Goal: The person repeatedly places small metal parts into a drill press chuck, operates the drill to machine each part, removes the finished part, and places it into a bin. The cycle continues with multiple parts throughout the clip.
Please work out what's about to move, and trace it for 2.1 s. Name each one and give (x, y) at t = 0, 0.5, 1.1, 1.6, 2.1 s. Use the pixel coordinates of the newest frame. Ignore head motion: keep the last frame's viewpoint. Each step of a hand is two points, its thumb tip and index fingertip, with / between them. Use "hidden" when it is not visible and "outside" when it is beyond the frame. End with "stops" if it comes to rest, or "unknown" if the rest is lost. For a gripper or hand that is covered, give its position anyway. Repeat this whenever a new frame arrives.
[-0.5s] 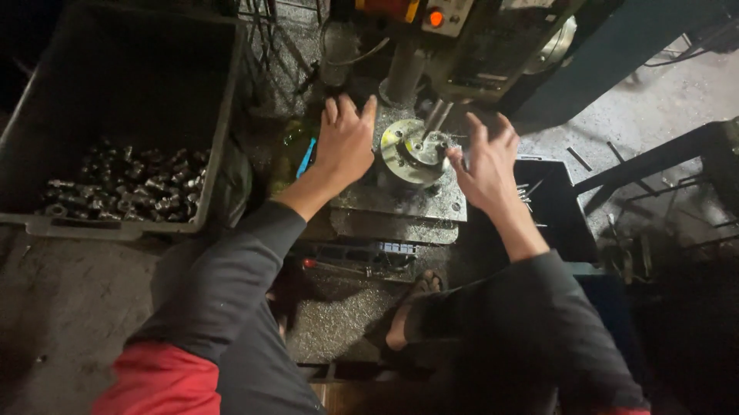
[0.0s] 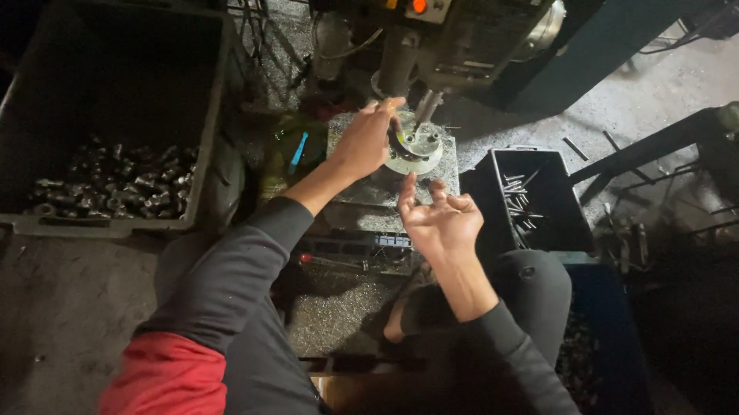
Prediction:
small metal part: (408, 137) (407, 139) (420, 201) hidden hidden
small metal part: hidden hidden hidden (339, 104) (346, 123)
left hand: (385, 140)/(405, 103) (406, 149)/(407, 124) (433, 183)/(430, 165) (350, 113)/(357, 92) (343, 121)/(352, 94)
right hand: (457, 198)/(445, 190) (429, 193)/(431, 182) (452, 180)/(415, 189) (612, 322)/(625, 316) (462, 204)/(450, 160)

